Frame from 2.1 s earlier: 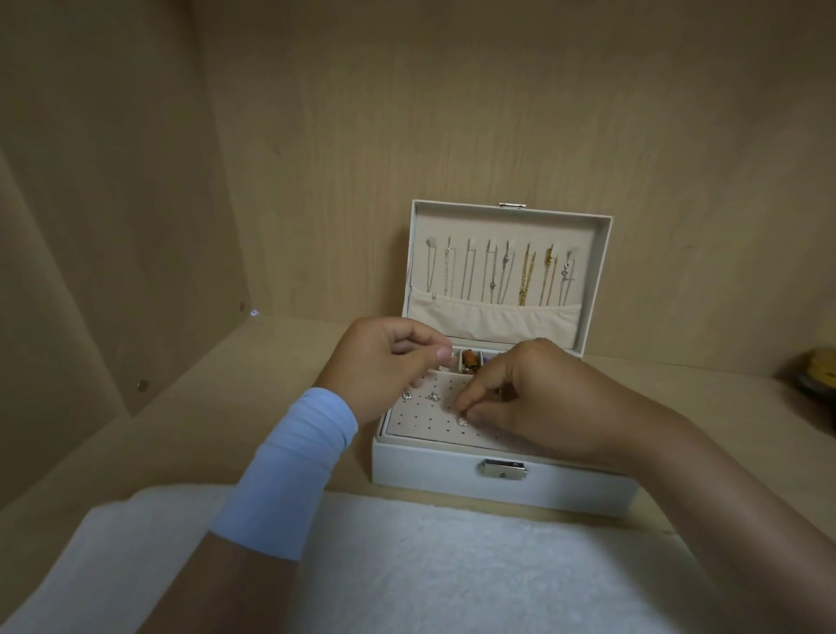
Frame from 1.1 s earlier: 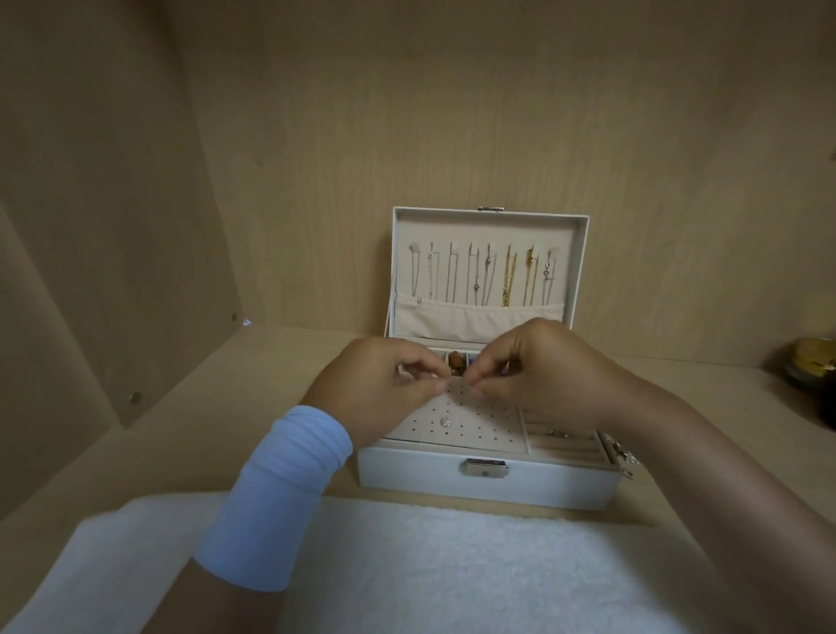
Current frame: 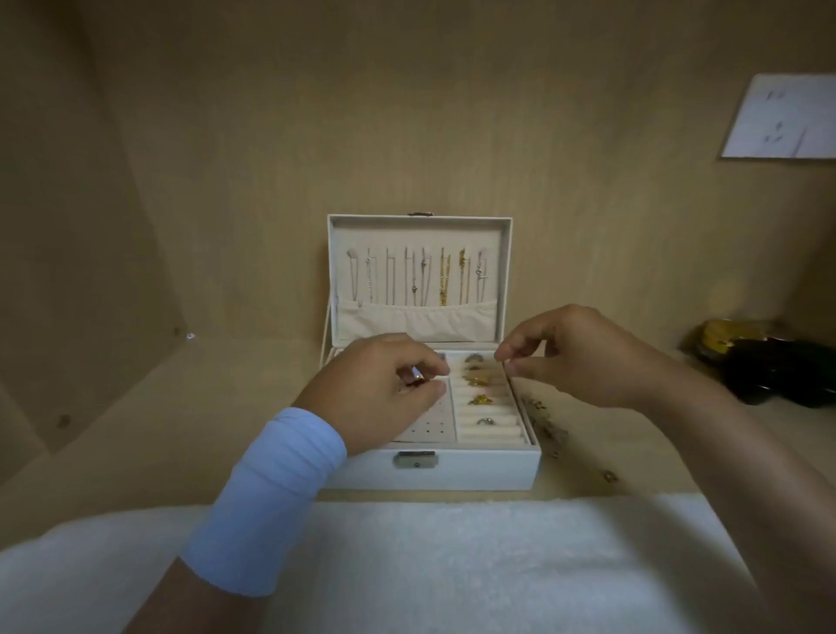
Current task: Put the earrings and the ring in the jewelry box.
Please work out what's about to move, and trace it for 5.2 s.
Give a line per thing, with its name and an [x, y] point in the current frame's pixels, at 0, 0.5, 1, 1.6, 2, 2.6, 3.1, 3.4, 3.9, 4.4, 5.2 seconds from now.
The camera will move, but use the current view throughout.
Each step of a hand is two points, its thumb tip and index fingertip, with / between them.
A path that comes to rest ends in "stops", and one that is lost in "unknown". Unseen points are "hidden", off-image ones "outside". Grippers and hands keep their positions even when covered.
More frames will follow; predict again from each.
red butterfly earring: hidden hidden [610, 461] [592, 398] [574, 394] [543, 377] [375, 323] [367, 339] [373, 341] [381, 322] [366, 336]
square silver stud earring: hidden hidden [573, 454] [573, 454] [573, 454] [570, 434] [416, 386] [396, 400] stops
left hand: [442, 383]/[450, 377] [603, 436]/[605, 436] [592, 424]/[591, 409] [603, 416]/[598, 397] [575, 395]/[573, 392] [541, 379]/[541, 378] [374, 331]/[375, 314] [358, 340]/[367, 326] [368, 341]/[369, 330] [376, 318]/[375, 312] [358, 341]/[365, 347]
right hand: [506, 366]/[496, 363] [620, 486]/[605, 468] [603, 438]/[606, 437] [594, 401]/[587, 402] [571, 401]/[574, 415] [564, 429]/[563, 423] [414, 388]/[413, 387] [397, 401]/[393, 396] [383, 337]/[370, 331] [387, 327]/[378, 317] [370, 334]/[367, 326]

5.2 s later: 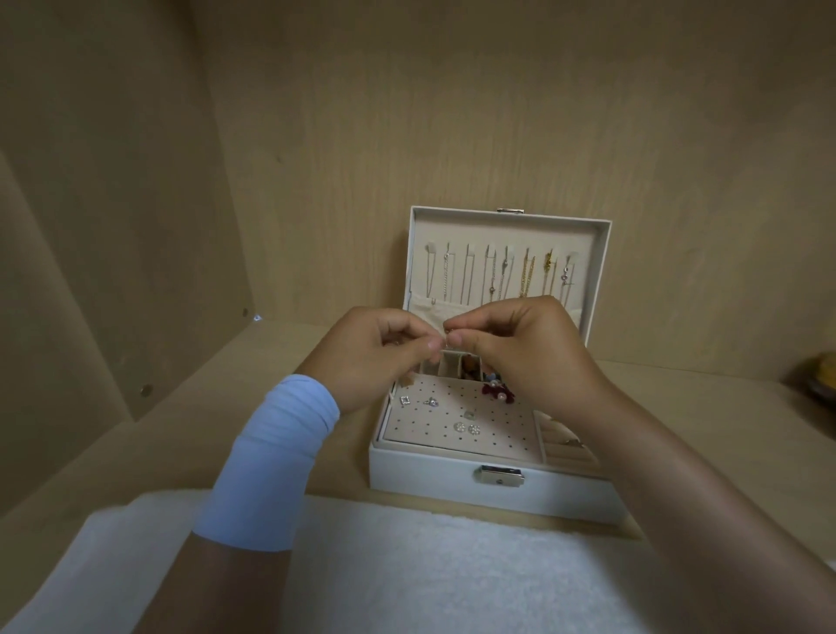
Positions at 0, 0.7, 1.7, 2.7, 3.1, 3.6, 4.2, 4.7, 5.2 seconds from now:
red butterfly earring: [444, 337] [391, 404] hidden [399, 418] stops
square silver stud earring: [469, 414] hidden [465, 414] [444, 332] [445, 334] [410, 392] [406, 399] [411, 408] [413, 409]
left hand: [436, 341]/[442, 349] [395, 388]/[400, 372] [438, 378]/[448, 378] [436, 330]/[442, 333] [436, 329]/[451, 336] [421, 391]/[407, 379] [408, 387]/[406, 375] [410, 383]/[414, 383] [500, 351]/[517, 353]
right hand: [450, 335]/[447, 326] [393, 409]/[393, 407] [469, 416]/[453, 407] [447, 330]/[449, 313] [440, 336]/[438, 324] [411, 384]/[414, 382] [407, 404]/[412, 399] [434, 400]/[406, 409] [581, 351]/[559, 353]

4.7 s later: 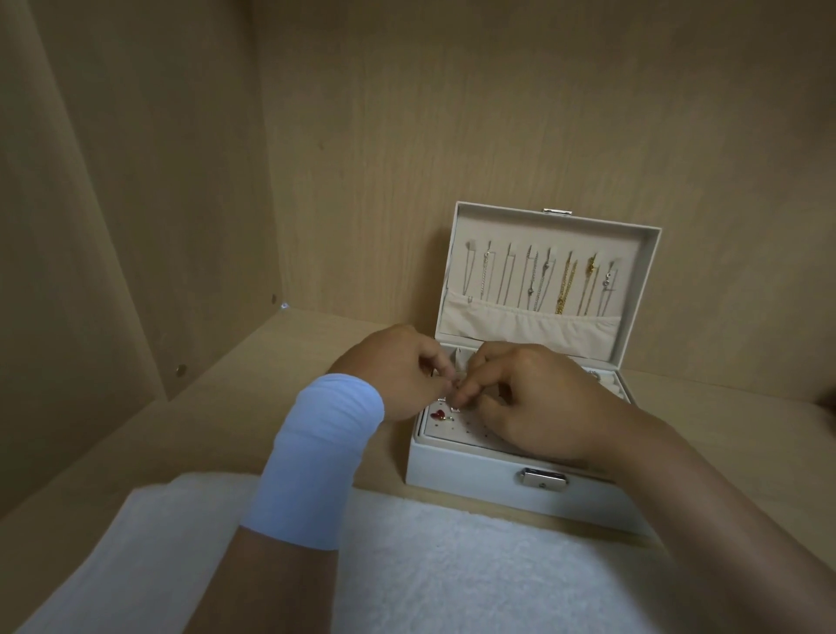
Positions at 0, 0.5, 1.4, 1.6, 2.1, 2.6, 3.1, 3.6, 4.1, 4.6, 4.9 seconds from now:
silver drop earring: hidden hidden [702, 466] [736, 447] [743, 404] [721, 406] [632, 351] [500, 341] [485, 350] [491, 358] [495, 362]
left hand: [451, 380]/[455, 380] [549, 353]/[567, 357] [702, 447]/[714, 460] [729, 450]/[745, 452] [729, 406]/[736, 397] [698, 397]/[707, 391] [614, 355]/[620, 350] [491, 337]/[496, 333] [493, 347]/[494, 347] [488, 359]/[501, 366] [509, 341]/[513, 338]
right hand: [477, 399]/[448, 406] [630, 359]/[607, 359] [701, 470]/[697, 462] [729, 443]/[723, 446] [738, 415]/[715, 407] [719, 404]/[715, 420] [642, 347]/[630, 357] [502, 332]/[505, 343] [515, 339]/[507, 341] [518, 358]/[492, 364] [528, 340]/[509, 338]

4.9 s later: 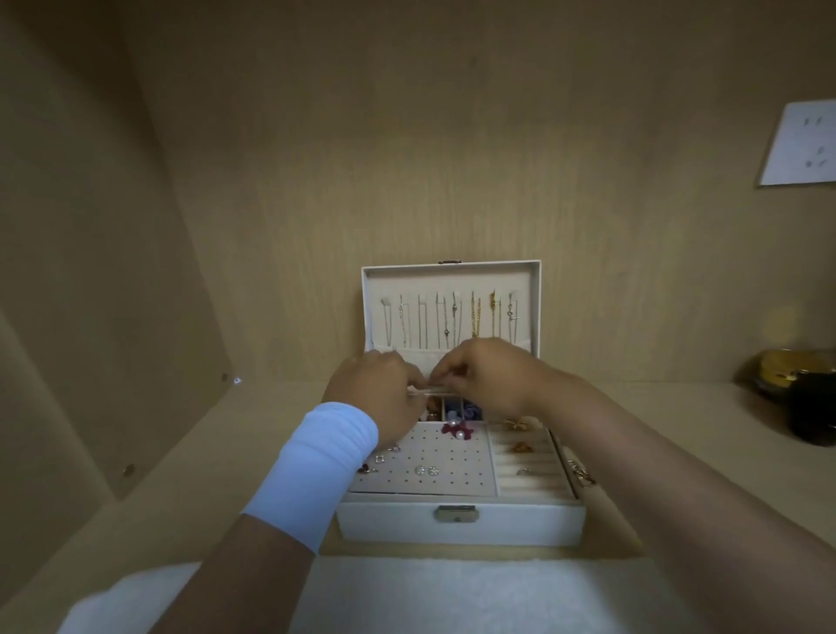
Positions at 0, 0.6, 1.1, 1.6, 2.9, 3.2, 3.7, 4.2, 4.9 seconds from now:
red butterfly earring: hidden [576, 442] [601, 401] [559, 384] [411, 407] [406, 387] [377, 457] [372, 468] [375, 468]
left hand: [422, 386]/[430, 381] [581, 411]/[587, 410] [604, 417]/[604, 405] [568, 385]/[572, 380] [418, 421]/[410, 400] [401, 391]/[404, 385] [362, 444]/[361, 438] [365, 464]/[370, 456] [367, 466]/[374, 459]
right hand: [444, 380]/[429, 381] [581, 443]/[583, 434] [597, 401]/[598, 418] [573, 440]/[562, 430] [439, 453]/[429, 430] [408, 393]/[395, 372] [378, 459]/[372, 453] [371, 473]/[374, 471] [374, 473]/[370, 475]

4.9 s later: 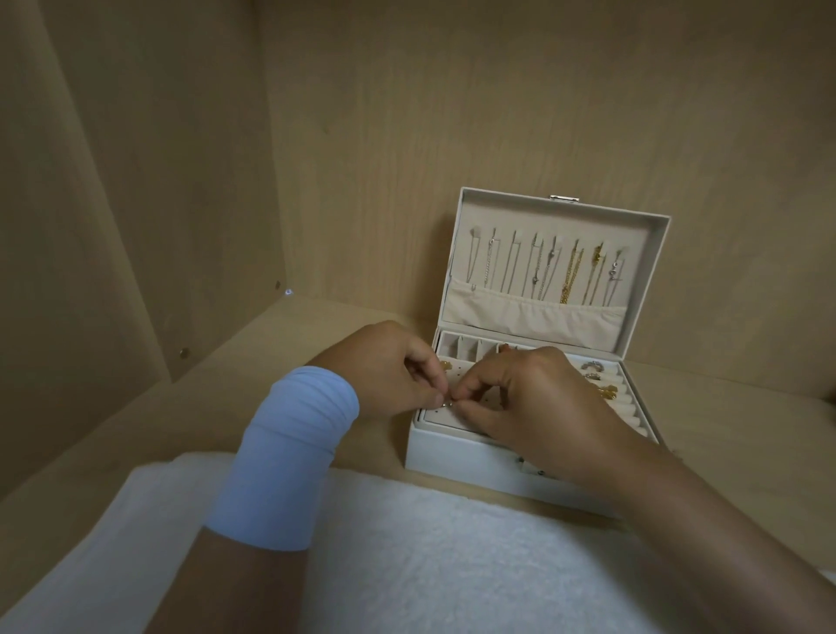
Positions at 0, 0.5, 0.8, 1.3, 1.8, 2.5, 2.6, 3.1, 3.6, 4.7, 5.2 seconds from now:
silver crystal stud earring: hidden hidden hidden [530, 405] [520, 407] [503, 334] [501, 336] [502, 329] [499, 335] [482, 389] [486, 394]
left hand: [444, 398]/[453, 392] [442, 397]/[451, 393] [457, 384]/[464, 389] [474, 403]/[481, 396] [468, 353]/[489, 350] [504, 344]/[502, 338] [502, 344]/[498, 342] [486, 333]/[500, 326] [486, 339]/[500, 345] [472, 380]/[488, 384] [473, 376]/[487, 381]
right hand: [455, 406]/[451, 407] [454, 415]/[442, 416] [483, 375]/[467, 381] [530, 402]/[515, 399] [516, 396]/[511, 399] [510, 326]/[504, 340] [515, 320]/[506, 330] [510, 331]/[506, 318] [496, 343]/[498, 327] [489, 395]/[476, 393] [511, 386]/[482, 389]

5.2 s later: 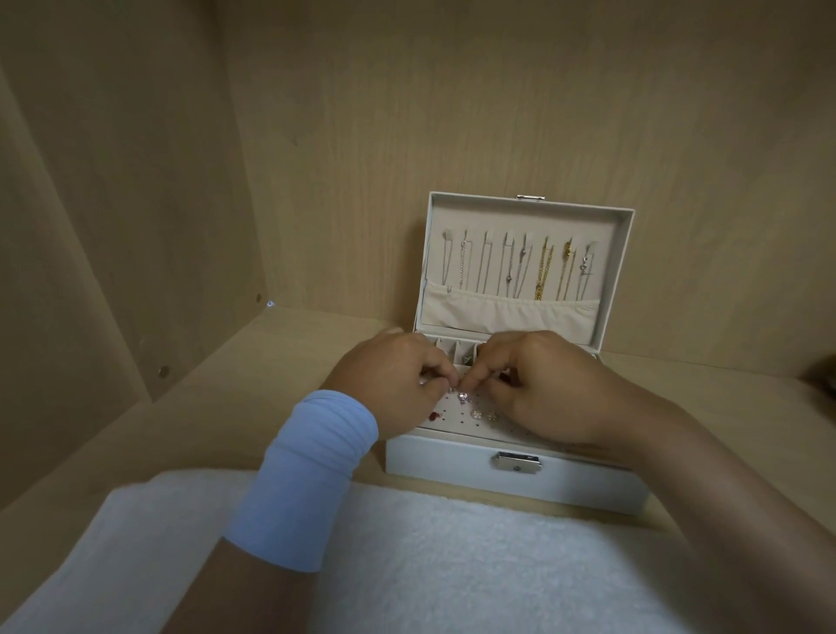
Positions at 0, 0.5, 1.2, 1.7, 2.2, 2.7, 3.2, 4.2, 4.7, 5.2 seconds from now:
silver drop earring: hidden hidden [640, 442] [660, 416] [646, 357] [564, 318] [481, 335] [483, 341] [484, 343] [485, 354]
small metal earring: hidden hidden hidden hidden [619, 412] [626, 388] [510, 329] [489, 341] [497, 333] [493, 329]
left hand: [449, 378]/[463, 382] [606, 358]/[613, 360] [649, 397]/[657, 404] [670, 409]/[679, 396] [641, 356]/[644, 356] [556, 318]/[569, 321] [473, 330]/[475, 334] [469, 341]/[462, 341] [468, 317]/[471, 328] [484, 317]/[488, 321]
right hand: [486, 385]/[458, 390] [668, 351]/[644, 349] [660, 437]/[657, 438] [663, 421]/[666, 424] [640, 390]/[629, 383] [633, 383]/[631, 392] [513, 332]/[509, 336] [495, 348]/[488, 339] [501, 341]/[494, 331] [505, 340]/[495, 331]

